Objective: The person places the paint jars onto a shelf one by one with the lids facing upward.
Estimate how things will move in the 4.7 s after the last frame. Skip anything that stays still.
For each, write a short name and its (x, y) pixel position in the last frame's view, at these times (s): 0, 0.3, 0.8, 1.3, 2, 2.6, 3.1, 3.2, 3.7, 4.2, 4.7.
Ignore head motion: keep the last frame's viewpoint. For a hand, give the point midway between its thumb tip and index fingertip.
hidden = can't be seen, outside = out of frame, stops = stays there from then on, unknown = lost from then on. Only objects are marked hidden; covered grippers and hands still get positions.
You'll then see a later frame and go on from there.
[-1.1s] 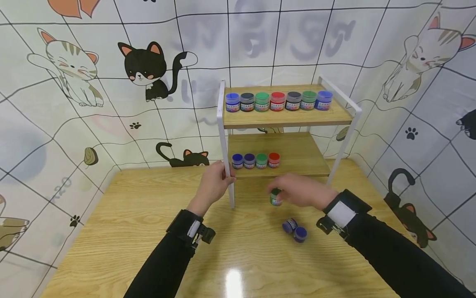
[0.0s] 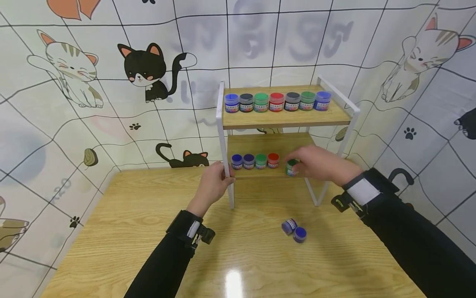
small dark green paint jar: (292, 168) (290, 164) (287, 161) stops
right hand: (291, 167) (290, 163) (288, 159) (285, 159) (284, 159) (288, 156) (284, 184) (283, 193) (287, 219) (286, 228) (288, 230)

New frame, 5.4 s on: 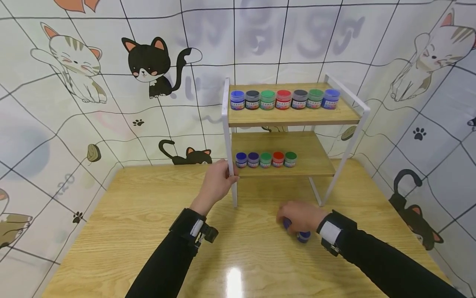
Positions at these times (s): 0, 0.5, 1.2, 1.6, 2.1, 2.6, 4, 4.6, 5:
small blue paint jar: (288, 223) (283, 219) (280, 217) (282, 217) (285, 217) (285, 212) (297, 196) (305, 180) (310, 169)
right hand: (287, 229) (282, 223) (281, 219) (281, 219) (285, 219) (285, 211) (298, 194) (306, 177) (310, 167)

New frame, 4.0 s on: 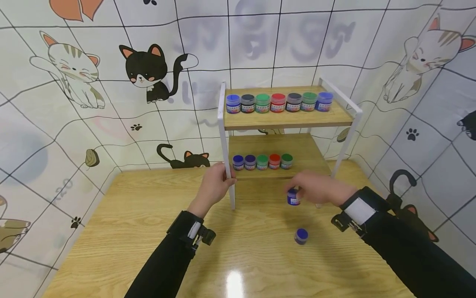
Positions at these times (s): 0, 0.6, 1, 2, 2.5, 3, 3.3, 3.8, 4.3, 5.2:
small blue paint jar: (293, 197) (300, 181) (305, 170) (299, 162) stops
right hand: (294, 195) (302, 178) (305, 168) (300, 160) (299, 161) (299, 157) (301, 157) (292, 180) (290, 211) (297, 238)

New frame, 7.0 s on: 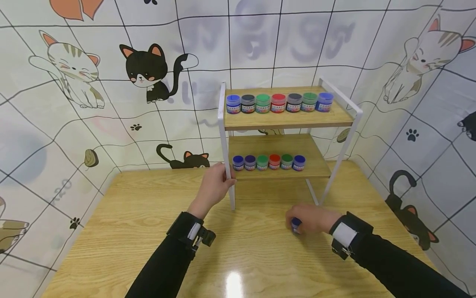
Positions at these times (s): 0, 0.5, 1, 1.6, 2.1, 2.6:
small blue paint jar: (296, 225) (294, 216) (299, 198) (313, 183) (314, 164) hidden
right hand: (297, 229) (293, 218) (298, 198) (311, 183) (316, 166) unknown

